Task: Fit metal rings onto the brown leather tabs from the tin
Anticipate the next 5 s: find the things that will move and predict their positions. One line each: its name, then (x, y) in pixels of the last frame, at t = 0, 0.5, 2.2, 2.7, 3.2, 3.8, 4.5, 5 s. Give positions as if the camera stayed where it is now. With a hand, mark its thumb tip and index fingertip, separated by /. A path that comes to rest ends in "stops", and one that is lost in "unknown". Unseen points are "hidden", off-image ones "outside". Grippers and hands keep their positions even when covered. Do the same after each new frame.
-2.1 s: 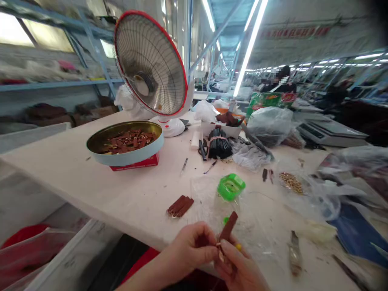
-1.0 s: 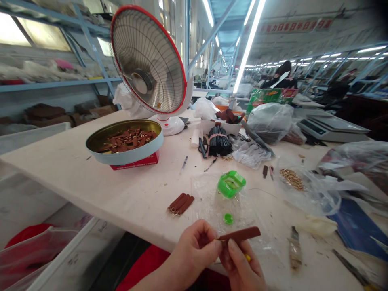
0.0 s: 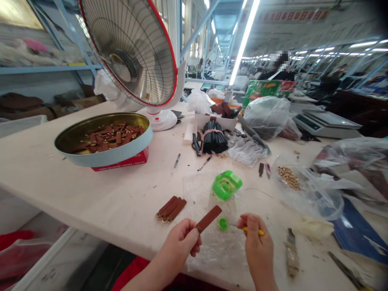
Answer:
yellow-handled screwdriver: (252, 231) (278, 270) hidden hidden (229, 264) (235, 271) (234, 279) (229, 270)
brown leather tab with ring: (209, 219) (223, 231) hidden hidden (167, 203) stops
brown leather tab with ring: hidden hidden hidden (118, 136) (225, 239) (233, 239) (230, 253) (223, 244)
left hand: (200, 234)/(198, 238) (217, 248)/(209, 254) (114, 136)/(113, 138) (112, 145)/(116, 146) (196, 256)/(193, 252) (206, 265)/(209, 275) (207, 272)/(195, 268) (202, 260)/(200, 267)
right hand: (251, 217)/(242, 221) (301, 255)/(271, 260) unknown

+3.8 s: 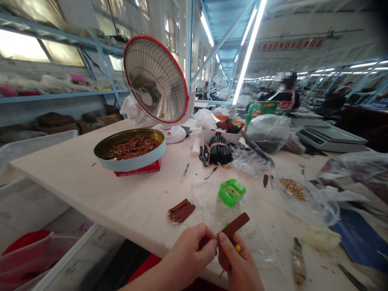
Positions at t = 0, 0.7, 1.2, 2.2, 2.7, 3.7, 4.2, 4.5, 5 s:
yellow-handled screwdriver: (236, 250) (236, 256) (232, 252) (264, 234) (272, 263) hidden hidden hidden (246, 253)
brown leather tab with ring: (235, 226) (233, 236) (228, 232) (229, 220) (231, 230) hidden hidden hidden hidden
brown leather tab with ring: hidden hidden hidden hidden hidden hidden hidden (166, 171) (235, 222)
left hand: (213, 244)/(216, 252) (214, 247)/(205, 246) (210, 243)/(209, 249) (218, 230)/(215, 235) (215, 239)/(212, 243) (148, 170)/(150, 172) (138, 151)/(135, 152) (156, 170)/(161, 173) (218, 241)/(213, 241)
right hand: (222, 235)/(220, 239) (219, 240)/(216, 243) (217, 237)/(214, 239) (284, 224)/(262, 234) (269, 237)/(260, 254) unknown

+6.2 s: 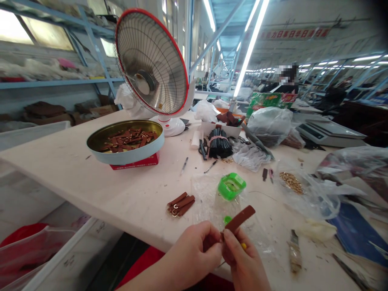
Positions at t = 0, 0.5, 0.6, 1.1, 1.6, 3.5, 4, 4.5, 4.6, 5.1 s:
yellow-handled screwdriver: (243, 246) (239, 249) (243, 254) (240, 253) (260, 223) hidden hidden (209, 214) (225, 225) (241, 251)
brown leather tab with ring: (239, 220) (235, 227) (239, 232) (237, 233) (223, 211) (174, 200) hidden hidden hidden hidden
brown leather tab with ring: hidden hidden hidden hidden hidden hidden hidden (198, 194) (216, 204) (239, 224)
left hand: (218, 244)/(218, 250) (225, 247)/(214, 244) (223, 244)/(213, 244) (219, 242)/(216, 246) (215, 221)/(211, 223) (171, 201)/(169, 200) (138, 133)/(135, 133) (195, 195)/(198, 198) (210, 212)/(208, 212) (215, 247)/(212, 256)
right hand: (225, 231)/(222, 230) (225, 236)/(221, 234) (228, 237)/(223, 237) (225, 234)/(221, 242) (264, 210)/(255, 214) unknown

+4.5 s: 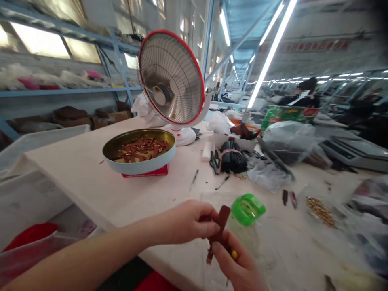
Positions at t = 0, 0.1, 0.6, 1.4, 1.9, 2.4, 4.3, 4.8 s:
yellow-handled screwdriver: (233, 256) (255, 278) outside outside outside (287, 264) hidden hidden
brown leather tab with ring: (219, 227) (243, 245) (273, 277) (275, 287) (252, 262) (241, 239) hidden hidden
left hand: (217, 229)/(219, 232) (236, 256)/(232, 253) outside outside (238, 281)/(233, 281) (232, 252)/(229, 253) (156, 155)/(155, 158) (146, 149)/(142, 150)
right hand: (218, 242)/(211, 238) (232, 254)/(223, 249) outside/(245, 279) outside/(246, 285) (263, 269)/(253, 267) (279, 244)/(273, 252) unknown

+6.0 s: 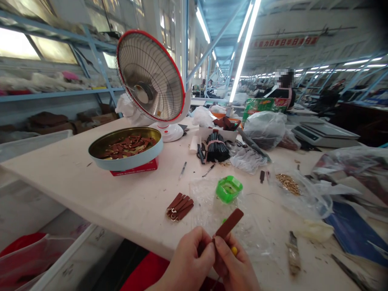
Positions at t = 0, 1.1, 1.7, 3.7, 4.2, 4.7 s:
yellow-handled screwdriver: (233, 251) (239, 258) (246, 241) hidden hidden (231, 233)
brown leather tab with ring: (229, 224) (239, 238) (224, 221) hidden hidden hidden
left hand: (215, 245)/(210, 253) (221, 242)/(209, 245) (213, 232)/(209, 234) (149, 166)/(148, 171) (134, 145)/(132, 147) (204, 237)/(201, 236)
right hand: (218, 237)/(216, 244) (224, 242)/(222, 239) (257, 221)/(245, 224) unknown

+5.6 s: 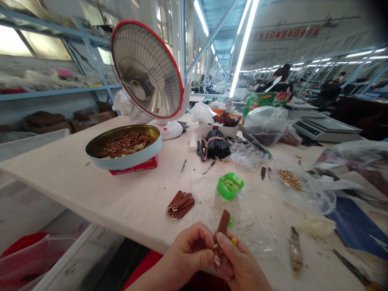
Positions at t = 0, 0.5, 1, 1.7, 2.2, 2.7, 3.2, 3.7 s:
yellow-handled screwdriver: (234, 241) (239, 253) (246, 259) (239, 247) (238, 248) (234, 248) (233, 247) (260, 226)
brown leather tab with ring: (222, 226) (235, 231) (245, 241) (234, 234) (233, 231) (230, 233) (226, 228) (216, 215)
left hand: (217, 260)/(210, 252) (220, 249)/(206, 248) (224, 239)/(213, 242) (214, 249)/(212, 247) (219, 244)/(211, 247) (213, 248)/(210, 248) (213, 245)/(209, 244) (208, 229)/(206, 229)
right hand: (218, 234)/(213, 245) (220, 234)/(216, 243) (226, 240)/(222, 244) (226, 236)/(229, 255) (218, 237)/(216, 241) (215, 238)/(216, 247) (218, 234)/(218, 242) (257, 212)/(251, 215)

